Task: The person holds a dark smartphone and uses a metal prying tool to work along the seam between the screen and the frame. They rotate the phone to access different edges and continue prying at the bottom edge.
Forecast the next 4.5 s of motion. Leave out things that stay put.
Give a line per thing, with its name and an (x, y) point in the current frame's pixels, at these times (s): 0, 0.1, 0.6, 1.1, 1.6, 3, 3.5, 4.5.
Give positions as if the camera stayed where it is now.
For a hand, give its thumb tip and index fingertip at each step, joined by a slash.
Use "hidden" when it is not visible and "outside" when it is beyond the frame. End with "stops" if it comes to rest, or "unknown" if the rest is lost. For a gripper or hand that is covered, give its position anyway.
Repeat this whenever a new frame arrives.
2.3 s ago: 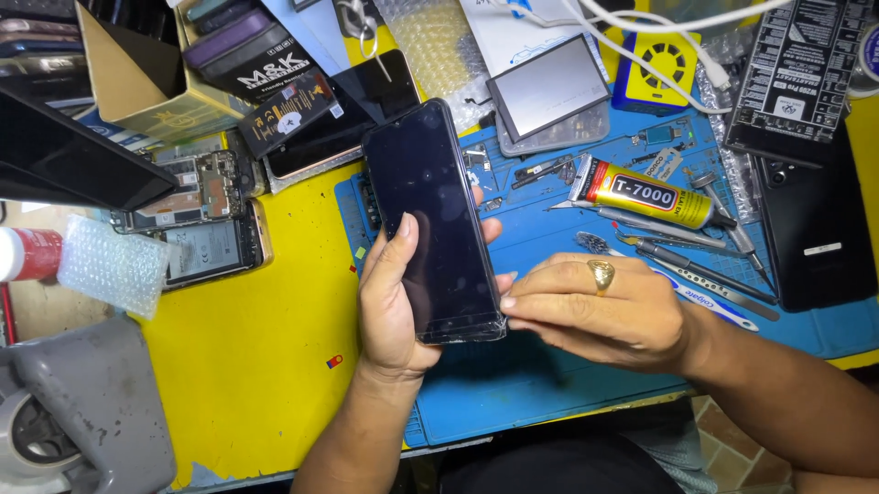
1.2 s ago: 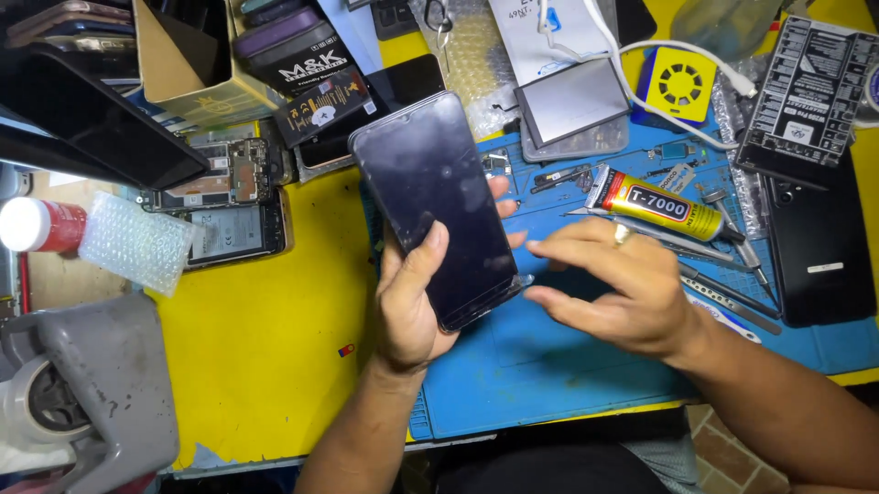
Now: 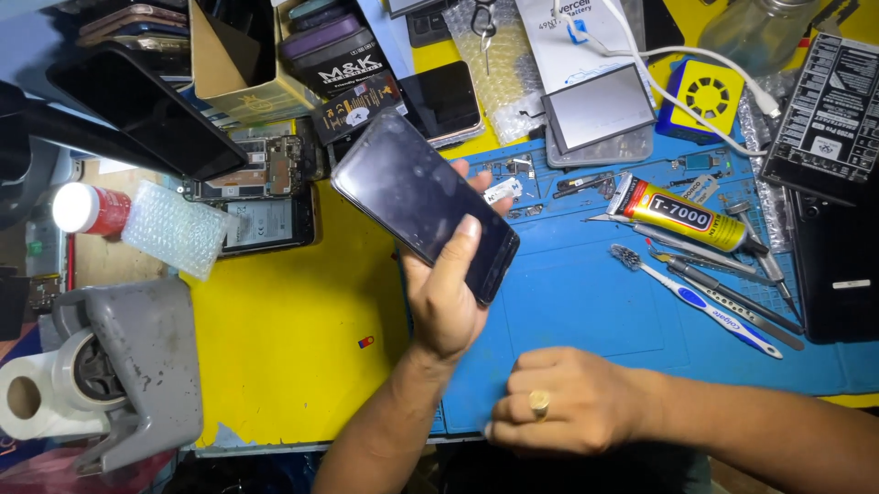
dark smartphone with pink sticker: (426, 206) (414, 205) (408, 215) (424, 218) (443, 224) (474, 226) (464, 247) (466, 199)
long strip of clear tape: hidden hidden (498, 274) (505, 292) (517, 312) hidden hidden hidden
small scrap of clear tape: (488, 432) (488, 455) (533, 337) hidden hidden hidden hidden hidden
left hand: (471, 226)/(445, 173) (444, 215)/(424, 166) (421, 233)/(442, 171) (414, 242)/(471, 180) (426, 252)/(505, 204) (473, 227)/(412, 169) (461, 241)/(497, 217) (457, 215)/(373, 168)
right hand: (499, 438)/(491, 427) (499, 436)/(493, 428) (531, 315)/(513, 298) (578, 271)/(560, 252) (560, 297)/(560, 281) (528, 329)/(531, 297) (509, 352)/(517, 318) (532, 308)/(544, 277)

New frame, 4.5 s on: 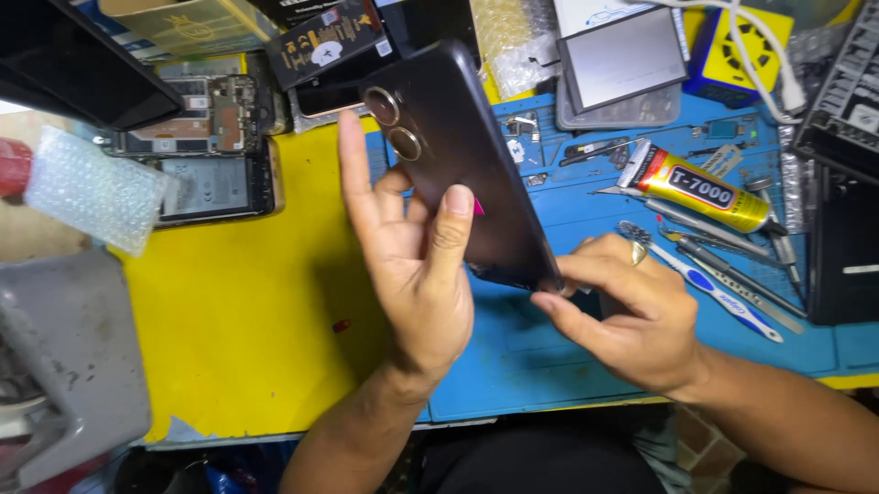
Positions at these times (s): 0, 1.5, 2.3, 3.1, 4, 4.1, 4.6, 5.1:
dark smartphone with pink sticker: (464, 172) (459, 182) (465, 195) (445, 216) (425, 225) (424, 222) (481, 276) (471, 258)
long strip of clear tape: hidden (504, 309) (506, 307) hidden (520, 320) (523, 313) hidden hidden
left hand: (457, 193)/(346, 127) (448, 211)/(370, 131) (445, 202)/(386, 127) (479, 276)/(422, 146) (372, 242)/(434, 128) (388, 250)/(436, 128) (533, 333)/(507, 179) (497, 314)/(486, 166)
right hand: (535, 299)/(551, 265) (546, 318)/(537, 283) (549, 318)/(535, 287) (542, 327)/(550, 286) (570, 289)/(571, 267) (567, 289)/(571, 265) (560, 279)/(561, 256) (557, 271)/(560, 252)

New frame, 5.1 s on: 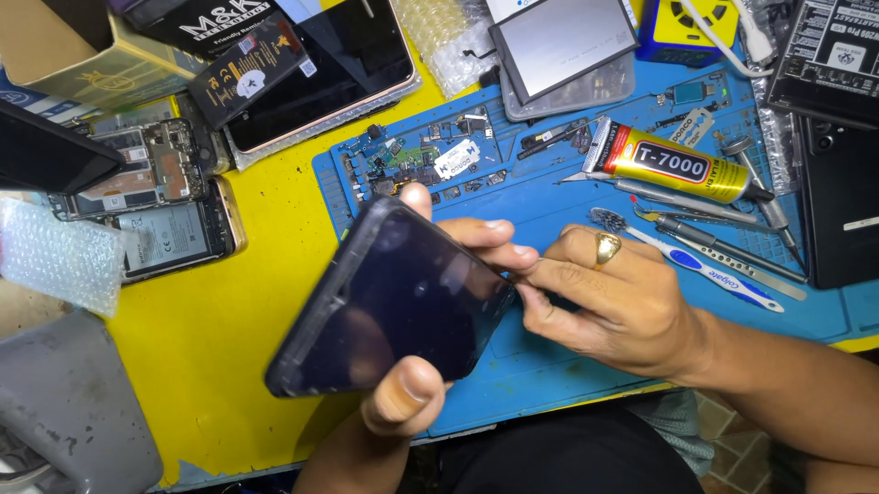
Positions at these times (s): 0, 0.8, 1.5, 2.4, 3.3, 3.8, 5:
dark smartphone with pink sticker: (398, 305) (400, 278) (369, 249) (418, 236) (402, 234) (396, 242) (395, 292)
long strip of clear tape: hidden hidden hidden (473, 348) (471, 339) hidden (490, 369)
left hand: (423, 371)/(413, 195) (398, 334)/(417, 183) (285, 231)/(340, 168) (362, 214)/(442, 178) (350, 218)/(423, 172) (313, 254)/(410, 187) (363, 315)/(361, 171)
right hand: (517, 286)/(517, 266) (529, 283)/(540, 282) (569, 227)/(553, 224) (536, 340)/(526, 313) (527, 323)/(516, 292) (532, 309)/(534, 309) (510, 389)/(498, 382)

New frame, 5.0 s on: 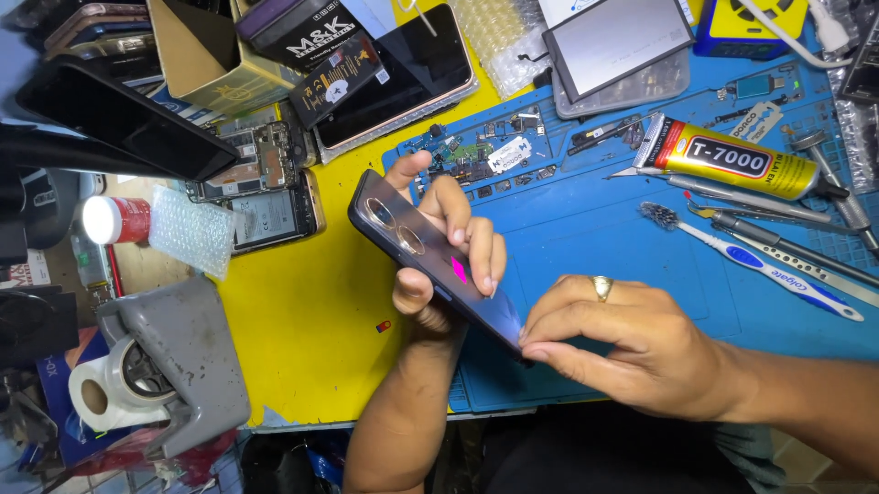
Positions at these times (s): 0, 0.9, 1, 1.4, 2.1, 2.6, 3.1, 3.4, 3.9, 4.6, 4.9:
dark smartphone with pink sticker: (439, 263) (370, 289) (365, 284) (417, 219) (400, 222) (404, 223) (414, 225) (420, 226) (423, 231) (414, 239) (411, 253)
long strip of clear tape: (519, 336) (507, 300) (502, 304) (500, 322) (512, 324) (532, 312) (564, 291) (582, 275) (625, 255) (647, 230) (616, 245)
left hand: (412, 278)/(418, 161) (266, 296)/(365, 173) (260, 283)/(361, 174) (346, 210)/(387, 136) (391, 224)/(315, 141) (382, 222)/(326, 137) (384, 216)/(379, 142) (387, 214)/(360, 131) (389, 217)/(369, 130) (371, 228)/(351, 125) (356, 231)/(342, 136)
right hand: (536, 355)/(526, 349) (537, 272)/(539, 268) (535, 275)/(535, 270) (546, 338)/(517, 322) (550, 320)/(573, 369) (592, 297)/(607, 344) (646, 263)/(652, 310) (691, 240)/(693, 284) (750, 218)/(756, 248) (814, 150)/(812, 182) (757, 163)/(755, 190)

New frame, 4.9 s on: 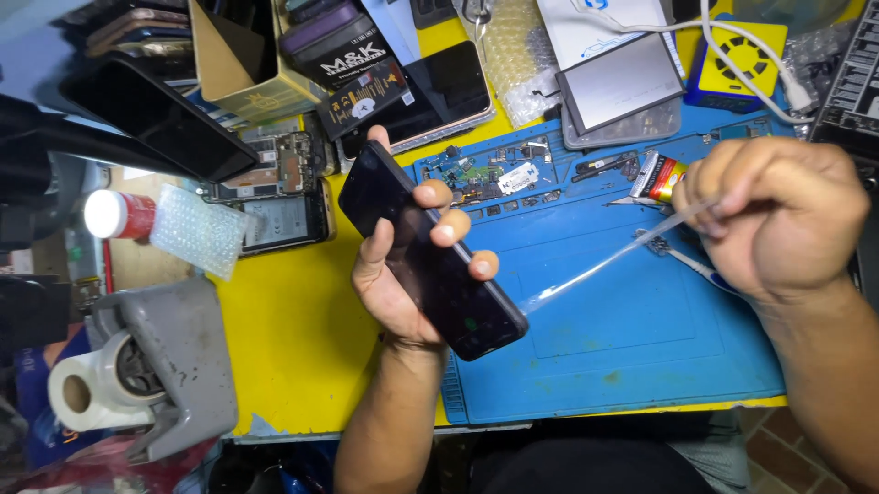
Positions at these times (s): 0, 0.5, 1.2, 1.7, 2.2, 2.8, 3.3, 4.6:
dark smartphone with pink sticker: (431, 251) (382, 237) (479, 239) (533, 262) (504, 252) (496, 264) (461, 293) (472, 231)
long strip of clear tape: (615, 255) (625, 250) (616, 220) (774, 480) hidden hidden hidden hidden
left hand: (386, 225)/(376, 141) (294, 209)/(319, 137) (461, 184)/(507, 190) (535, 208)/(557, 206) (433, 187)/(517, 174) (424, 182)/(511, 187) (439, 201)/(514, 207) (386, 188)/(437, 151)
right hand: (737, 189)/(736, 211) (645, 205)/(626, 237) (616, 228)/(656, 270) (781, 461)/(780, 480) (773, 397)/(766, 397) (747, 369)/(759, 367) (723, 404)/(723, 405) (536, 216)/(478, 241)

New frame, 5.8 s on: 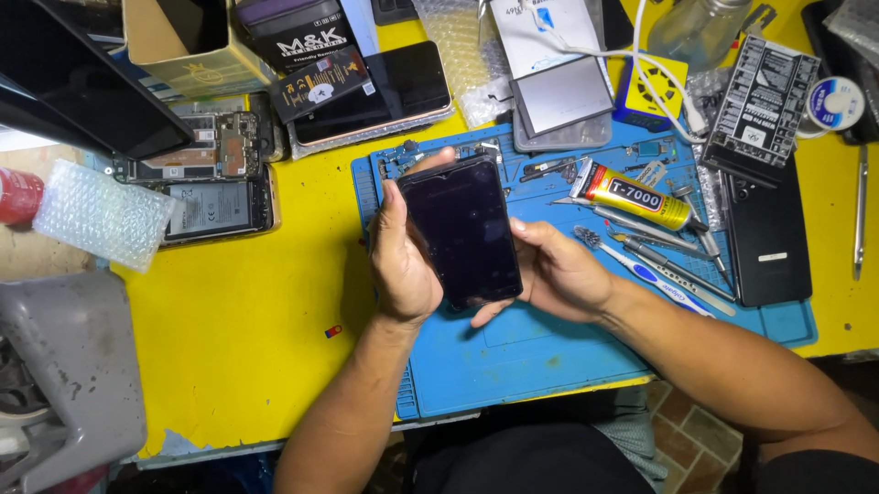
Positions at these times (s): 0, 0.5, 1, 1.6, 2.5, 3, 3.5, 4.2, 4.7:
dark smartphone with pink sticker: (463, 232) (479, 211) (497, 196) (487, 311) (450, 245) (437, 236) (427, 236) (481, 250) (492, 304)
left hand: (391, 185)/(448, 154) (494, 448)/(529, 448) outside (449, 319)/(522, 251) (471, 254)/(496, 185) (422, 224)/(488, 180) (355, 190)/(480, 177) (425, 191)/(534, 208) (425, 240)/(535, 252)
right hand: (515, 224)/(459, 251) (542, 199)/(472, 238) (549, 202)/(484, 231) (523, 291)/(489, 324) outside outside (490, 323)/(500, 322) (639, 230)/(621, 254) (870, 229)/outside

